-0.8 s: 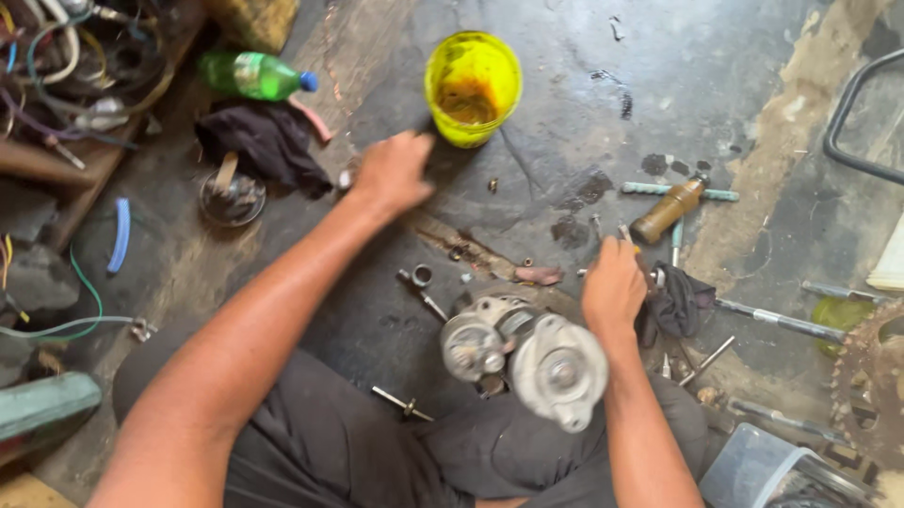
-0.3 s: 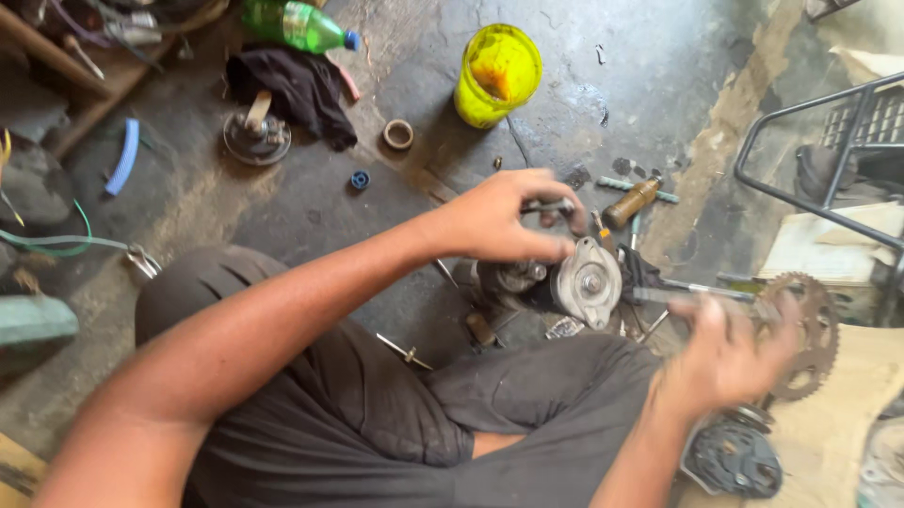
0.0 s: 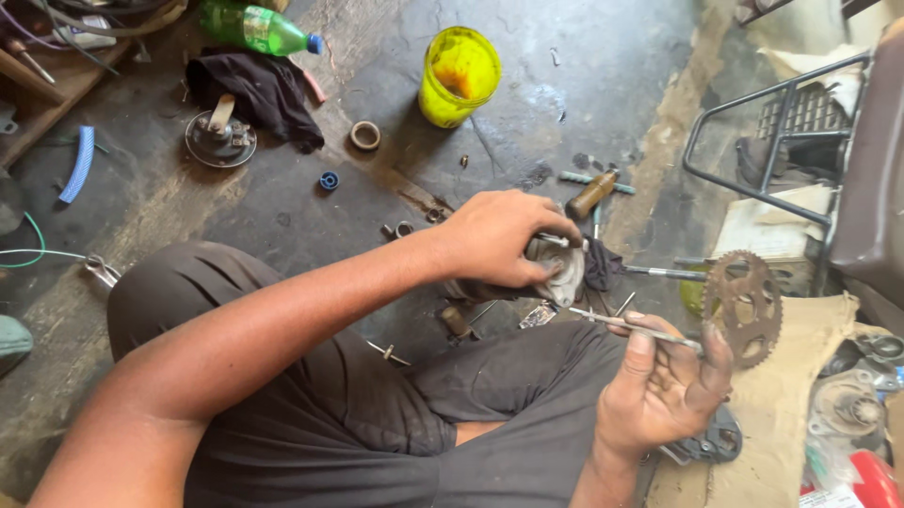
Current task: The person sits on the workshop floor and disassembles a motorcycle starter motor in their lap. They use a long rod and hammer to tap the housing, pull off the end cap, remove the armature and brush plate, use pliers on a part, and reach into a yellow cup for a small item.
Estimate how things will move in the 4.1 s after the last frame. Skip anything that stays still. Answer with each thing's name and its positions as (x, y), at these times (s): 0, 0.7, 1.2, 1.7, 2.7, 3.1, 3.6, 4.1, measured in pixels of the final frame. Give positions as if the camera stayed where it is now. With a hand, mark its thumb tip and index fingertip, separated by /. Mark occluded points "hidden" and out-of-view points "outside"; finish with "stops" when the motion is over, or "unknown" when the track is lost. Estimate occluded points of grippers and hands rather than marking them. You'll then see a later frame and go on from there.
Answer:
long thin metal through-bolt: (636, 327) (600, 304) (575, 302) hidden hidden hidden hidden hidden
left hand: (550, 279)/(576, 244) (551, 279)/(564, 254) (552, 279)/(567, 256) (554, 238)/(563, 206) (491, 221)/(490, 228) (481, 320)/(478, 295) (445, 216)/(432, 204) (449, 183)/(440, 176)
right hand: (647, 334)/(715, 333) (607, 310)/(630, 286) (578, 316)/(578, 290) (572, 289)/(598, 320) (634, 326)/(597, 331) (604, 286)/(581, 295) (541, 298)/(545, 281) (593, 210)/(595, 202)

